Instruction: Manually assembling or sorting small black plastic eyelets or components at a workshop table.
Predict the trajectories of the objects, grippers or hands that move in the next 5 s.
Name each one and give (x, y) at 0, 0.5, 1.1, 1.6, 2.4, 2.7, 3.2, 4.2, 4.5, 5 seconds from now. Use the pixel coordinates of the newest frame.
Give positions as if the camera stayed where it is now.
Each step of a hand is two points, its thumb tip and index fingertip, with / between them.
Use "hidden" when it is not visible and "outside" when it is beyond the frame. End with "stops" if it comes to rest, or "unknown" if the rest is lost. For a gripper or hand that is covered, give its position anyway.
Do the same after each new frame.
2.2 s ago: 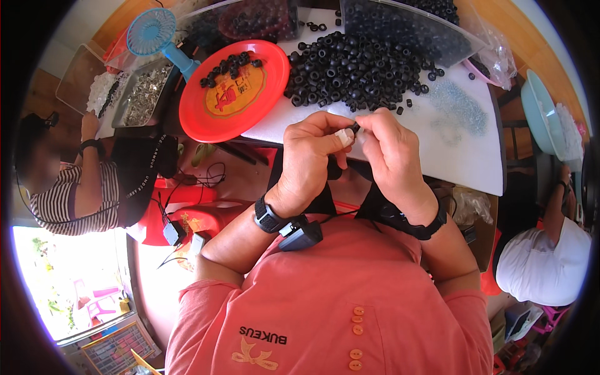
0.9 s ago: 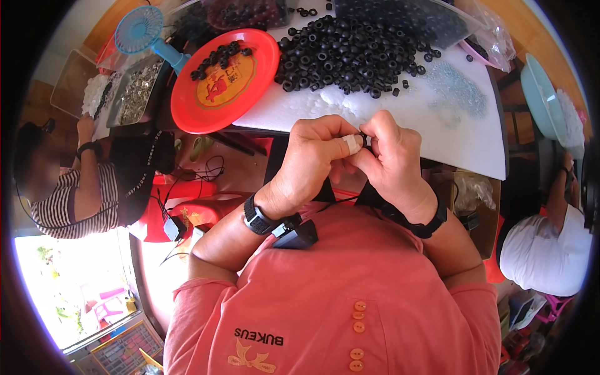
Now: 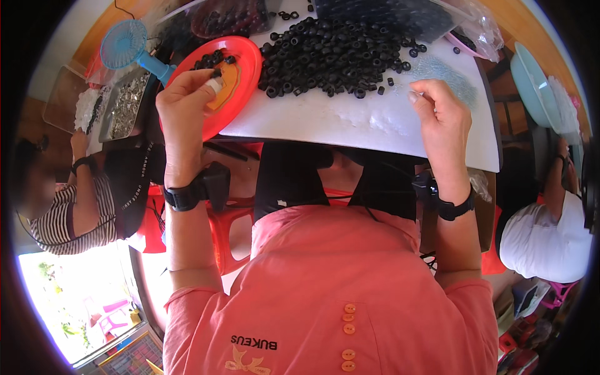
tiny metal spring: (418, 94) (410, 93) (402, 92) (384, 97) (386, 94) (388, 90) (392, 95) (399, 93) (403, 94) (400, 102)
left hand: (213, 79)/(216, 76) (353, 101)/(360, 89) (339, 126)/(354, 116) (347, 115)/(355, 100) (375, 93)/(382, 88) (375, 90)/(382, 84) (381, 100)/(383, 93) (396, 79)/(389, 96) (392, 75)/(385, 88) (337, 127)/(355, 115)
right hand: (413, 95)/(416, 88) (401, 92)/(399, 87) (411, 96)/(411, 91) (391, 97)/(384, 97) (393, 93)/(387, 95) (393, 90)/(390, 96) (397, 91)/(394, 101) (402, 98)/(405, 98) (405, 98)/(406, 97) (407, 107)/(407, 108)

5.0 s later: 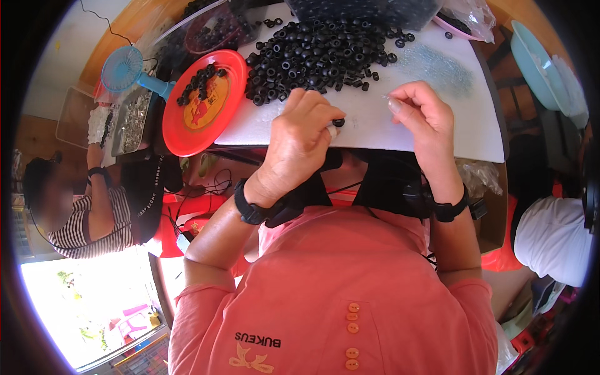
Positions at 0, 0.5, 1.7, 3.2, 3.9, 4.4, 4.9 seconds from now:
round black plastic bead: (338, 122) (321, 108) (344, 121) (337, 118) stops
tiny metal spring: (386, 97) (375, 98) (350, 123) hidden hidden hidden hidden
left hand: (325, 128)/(340, 115) (317, 116)/(324, 101) (339, 132)/(344, 118) (335, 124)/(341, 113) (334, 126)/(340, 115) (328, 126)/(337, 112) (330, 124)/(334, 114)
right hand: (393, 101)/(394, 102) (384, 101)/(390, 98) (355, 122)/(361, 122) (371, 90)/(377, 87) (378, 105)/(378, 100) (382, 100)/(385, 98) (378, 96)/(381, 93)

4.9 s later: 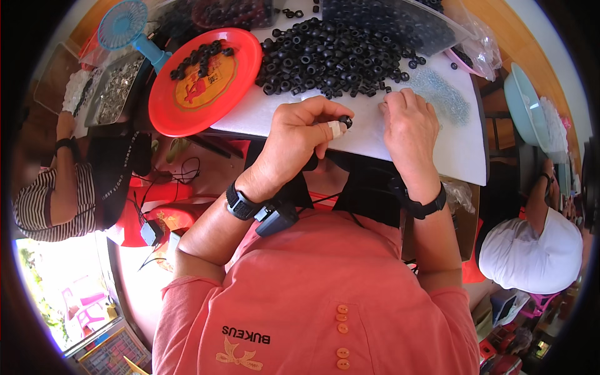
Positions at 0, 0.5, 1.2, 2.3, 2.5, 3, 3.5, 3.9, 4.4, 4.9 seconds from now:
round black plastic bead: (346, 122) (358, 119) (352, 119) (351, 125) (352, 124) (352, 125) (356, 134) (348, 142) (339, 152) hidden
left hand: (341, 128)/(346, 118) (351, 126)/(361, 116) (351, 120)/(354, 115) (351, 128)/(352, 121) (352, 126)/(353, 121) (349, 125)/(352, 121) (352, 131)/(353, 136) (341, 137)/(345, 148) (336, 143)/(340, 158) (336, 132)/(339, 155)
right hand: (386, 109)/(390, 108) (386, 115)/(388, 110) (360, 112)/(364, 112) (368, 130)/(366, 123) (367, 128)/(366, 122) (350, 137)/(364, 132) (345, 141)/(366, 139) (339, 146)/(360, 143) (329, 157)/(349, 151) (320, 143)/(342, 146)

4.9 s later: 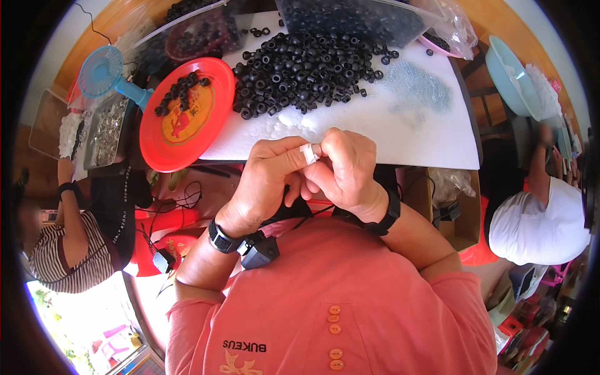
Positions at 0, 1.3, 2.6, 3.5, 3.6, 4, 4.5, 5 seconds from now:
left hand: (314, 145)/(321, 166) (313, 93)/(321, 86) (322, 131)/(326, 118) (330, 122)/(332, 115) (334, 128)/(338, 116) (338, 130)/(337, 122) (335, 130)/(337, 122) (332, 126)/(336, 120)
right hand: (302, 157)/(323, 157) (376, 101)/(373, 96) (392, 112)/(384, 106) (370, 108)/(363, 103) (368, 108)/(360, 105) (349, 123)/(345, 114) (351, 126)/(345, 119) (343, 128)/(343, 123)

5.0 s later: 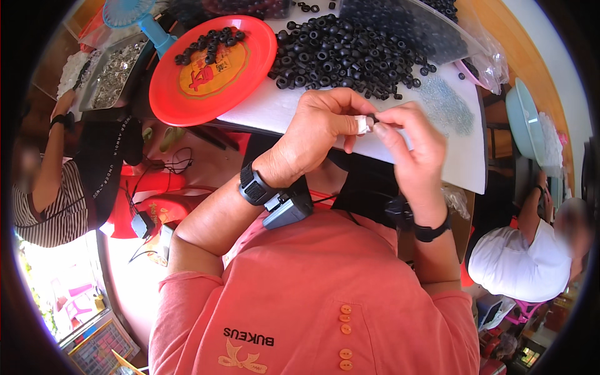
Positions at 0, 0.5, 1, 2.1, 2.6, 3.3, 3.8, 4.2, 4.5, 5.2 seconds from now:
left hand: (370, 119)/(373, 115) (367, 120)/(370, 113) (365, 121)/(371, 112) (362, 120)/(370, 110) (360, 118)/(367, 113) (364, 116)/(365, 115) stops
right hand: (381, 124)/(383, 119) (401, 101)/(406, 94) (412, 128)/(411, 126) (404, 114)/(403, 112) (391, 116)/(398, 114) (370, 106)/(375, 113) (375, 114)/(375, 113) (378, 117)/(379, 114) (379, 120)/(378, 116) (369, 133)/(376, 126)

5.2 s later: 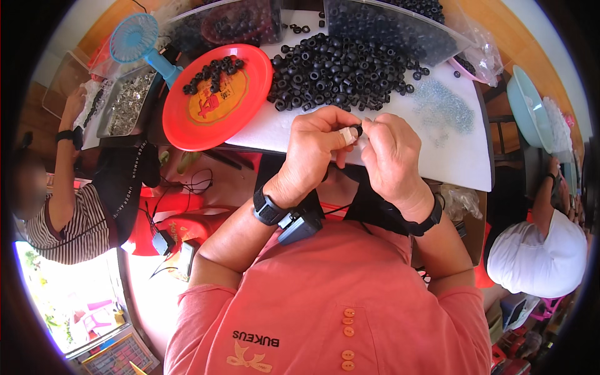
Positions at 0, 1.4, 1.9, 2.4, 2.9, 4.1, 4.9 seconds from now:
round black plastic bead: (357, 130) (361, 167) (361, 173) (346, 160) hidden hidden hidden
left hand: (355, 131)/(357, 127) (363, 162)/(359, 173) (361, 168)/(358, 181) (346, 159)/(343, 171) (310, 115)/(316, 76) (374, 135)/(385, 89) (411, 128)/(413, 122)
right hand: (365, 143)/(370, 136) (352, 170)/(373, 169) (353, 175)/(374, 175) (338, 174)/(357, 165) (386, 97)/(387, 73) (390, 136)/(390, 116) (448, 140)/(453, 135)

